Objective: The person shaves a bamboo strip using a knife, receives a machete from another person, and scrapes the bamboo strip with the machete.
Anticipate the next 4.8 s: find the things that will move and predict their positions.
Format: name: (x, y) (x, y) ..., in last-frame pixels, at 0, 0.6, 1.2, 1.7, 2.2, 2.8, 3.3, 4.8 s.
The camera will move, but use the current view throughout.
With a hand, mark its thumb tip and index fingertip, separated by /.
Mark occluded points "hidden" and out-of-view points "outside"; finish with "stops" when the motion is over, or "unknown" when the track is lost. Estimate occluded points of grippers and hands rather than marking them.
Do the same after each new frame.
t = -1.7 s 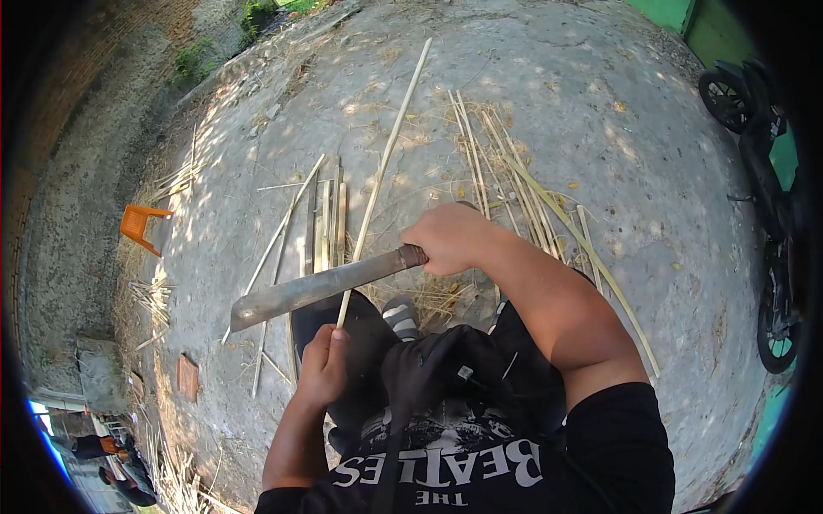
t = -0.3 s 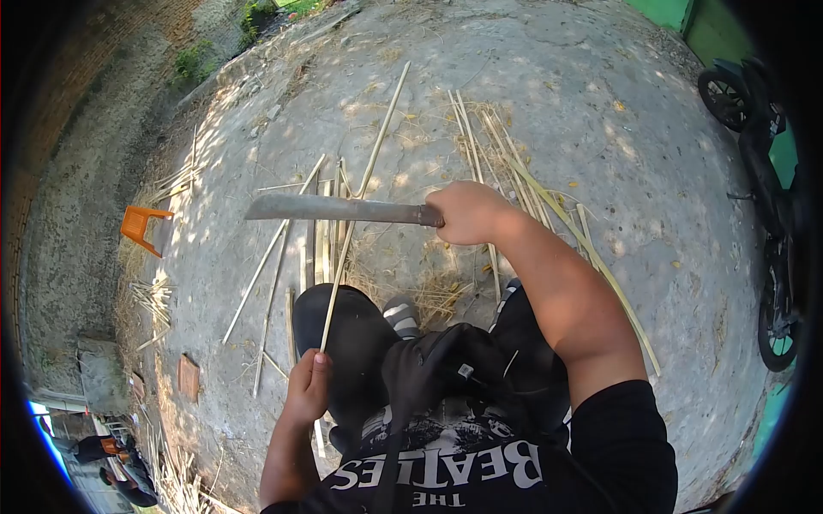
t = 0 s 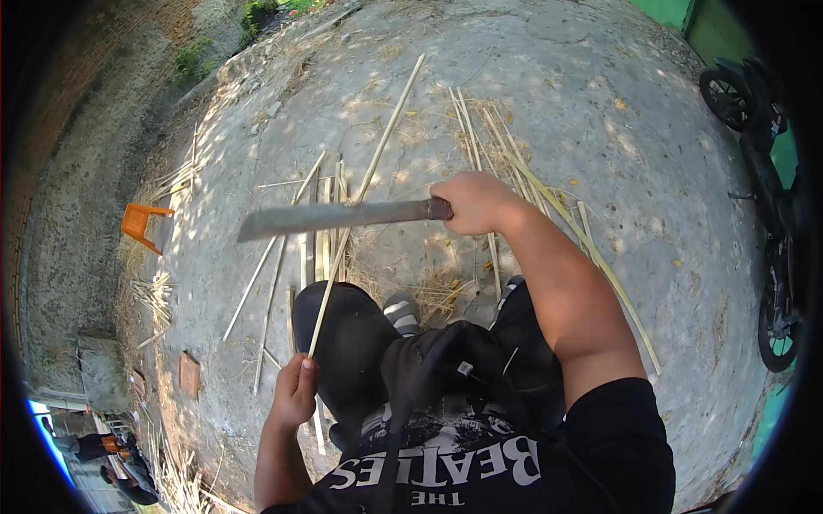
machete with brown handle: (358, 215) (366, 177) (383, 148) (357, 240) (356, 243) (371, 210) (549, 96) (346, 208)
long pale bamboo strip: (359, 200) (350, 205) (338, 216) (350, 208) (374, 209) (369, 215) (329, 218) (344, 206)
left hand: (308, 359)/(318, 377) (300, 366)/(309, 385) (291, 380)/(299, 395) (295, 372)/(303, 389) (306, 367)/(311, 384) (292, 373)/(298, 388) (279, 380)/(281, 391) (311, 366)/(307, 372)
right hand: (451, 219)/(448, 211) (461, 202)/(455, 197) (469, 194)/(466, 187) (449, 225)/(445, 217) (456, 225)/(448, 219) (471, 206)/(467, 200) (528, 142)/(535, 145) (436, 228)/(446, 213)

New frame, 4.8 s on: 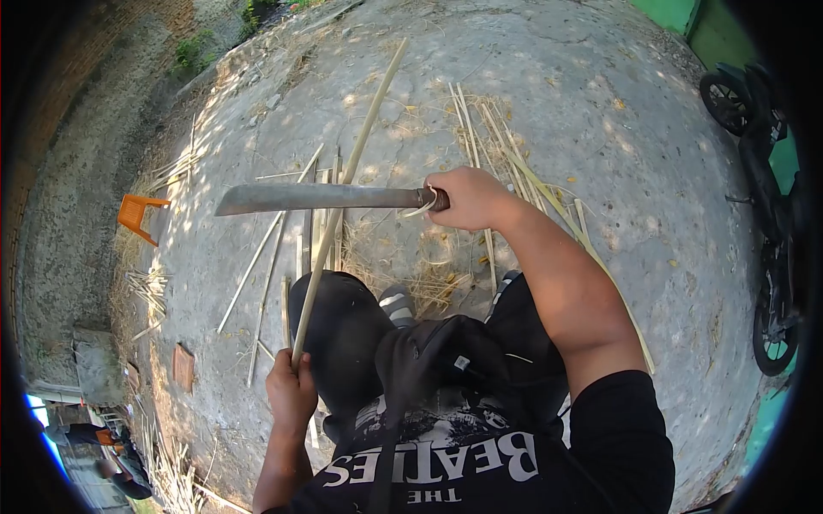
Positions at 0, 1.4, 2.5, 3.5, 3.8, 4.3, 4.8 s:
machete with brown handle: (345, 197) (330, 250) (328, 250) (329, 273) (336, 228) (336, 226) (352, 211)
long pale bamboo strip: (342, 195) (345, 223) (352, 215) (356, 206) (346, 206) stops
left hand: (306, 356)/(302, 362) (314, 354)/(311, 370) (315, 343)/(312, 360) stops
right hand: (434, 218)/(444, 204) (413, 253)/(411, 246) (412, 249)/(409, 242) (413, 254)/(409, 246) (423, 239)/(420, 229) (424, 237)/(418, 231) (440, 216)/(435, 210)

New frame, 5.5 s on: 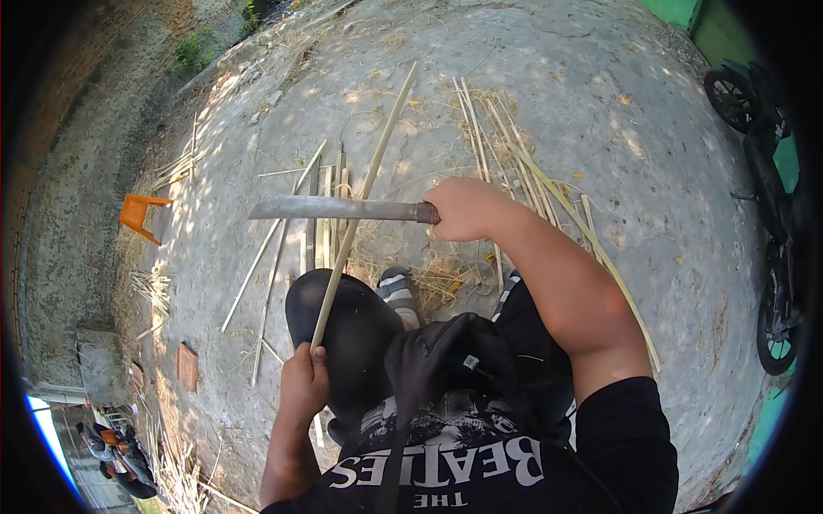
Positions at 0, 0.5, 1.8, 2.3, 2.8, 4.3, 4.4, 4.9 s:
machete with brown handle: (355, 209) (370, 180) (360, 226) (359, 188) (358, 200) (366, 206) (359, 217) (362, 204)
long pale bamboo strip: (361, 203) (357, 204) (357, 196) (342, 190) (362, 200) (365, 206) (370, 200) (362, 198)
right hand: (447, 228)/(443, 222) (459, 202)/(453, 197) (434, 226)/(445, 213) (447, 200)/(448, 194) (452, 210)/(449, 206) (457, 216)/(452, 211) (452, 230)/(449, 224) (454, 217)/(450, 214)

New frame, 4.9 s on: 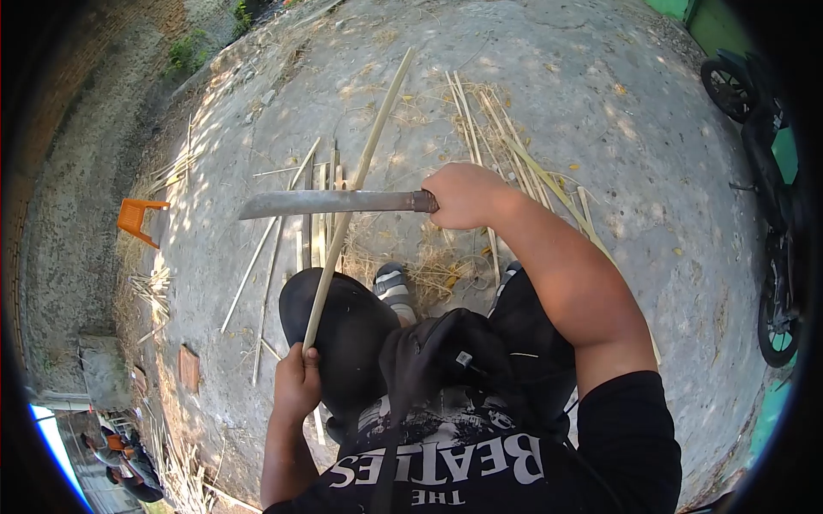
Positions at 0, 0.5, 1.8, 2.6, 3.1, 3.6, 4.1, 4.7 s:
machete with brown handle: (351, 202) (359, 196) (353, 226) (353, 265) (370, 178) (346, 277) (380, 173) (351, 218)
right hand: (445, 213)/(441, 209) (444, 209)/(444, 203) (445, 233)/(437, 227) (443, 245)/(434, 237) (459, 207)/(459, 200) (433, 263)/(431, 257) (464, 196)/(467, 185) (440, 206)/(441, 195)

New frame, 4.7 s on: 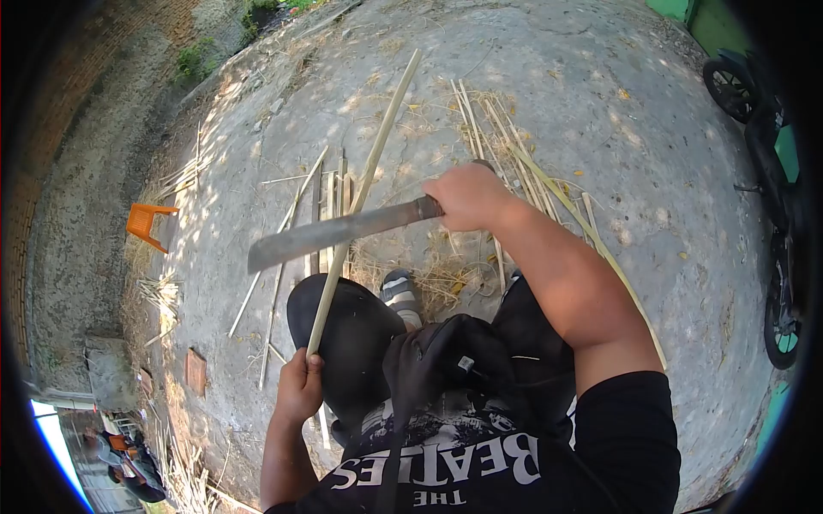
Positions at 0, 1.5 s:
machete with brown handle: (358, 225) (399, 173)
long pale bamboo strip: (359, 199) (338, 242)
left hand: (316, 354)/(317, 367) (275, 393)/(278, 409)
right hand: (444, 213)/(445, 203) (483, 187)/(482, 182)

